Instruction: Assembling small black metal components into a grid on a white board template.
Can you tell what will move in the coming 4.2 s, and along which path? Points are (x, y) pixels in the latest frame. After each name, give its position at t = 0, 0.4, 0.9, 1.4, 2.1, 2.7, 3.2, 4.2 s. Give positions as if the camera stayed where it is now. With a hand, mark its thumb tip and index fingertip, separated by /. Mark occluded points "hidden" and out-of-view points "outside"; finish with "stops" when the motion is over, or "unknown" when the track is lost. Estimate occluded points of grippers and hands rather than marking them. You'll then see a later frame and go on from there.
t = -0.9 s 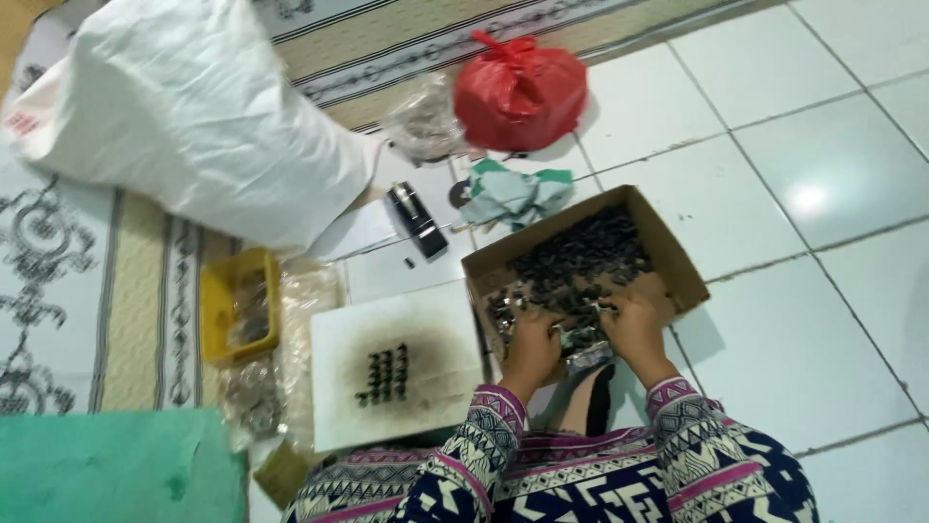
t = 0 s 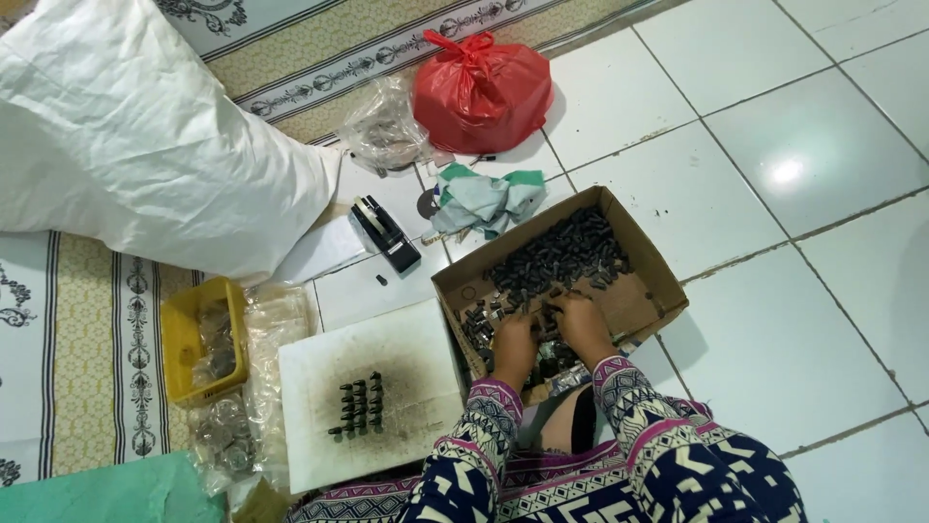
small black metal component: hidden (536, 329) (511, 404) (473, 468) (429, 507) (395, 511) (329, 460) (329, 423)
left hand: (535, 332)/(532, 320) (532, 340)/(526, 331) (511, 409)/(507, 399) (473, 479)/(470, 467) (428, 517)/(427, 495) (399, 517)/(397, 496) (326, 467)/(323, 453) (310, 430)/(315, 410)
right hand: (558, 313)/(549, 303) (550, 329)/(548, 320) (519, 404)/(521, 397) (484, 463)/(480, 462) (435, 510)/(433, 508) (397, 520)/(395, 517) (325, 465)/(331, 450) (341, 411)/(343, 416)

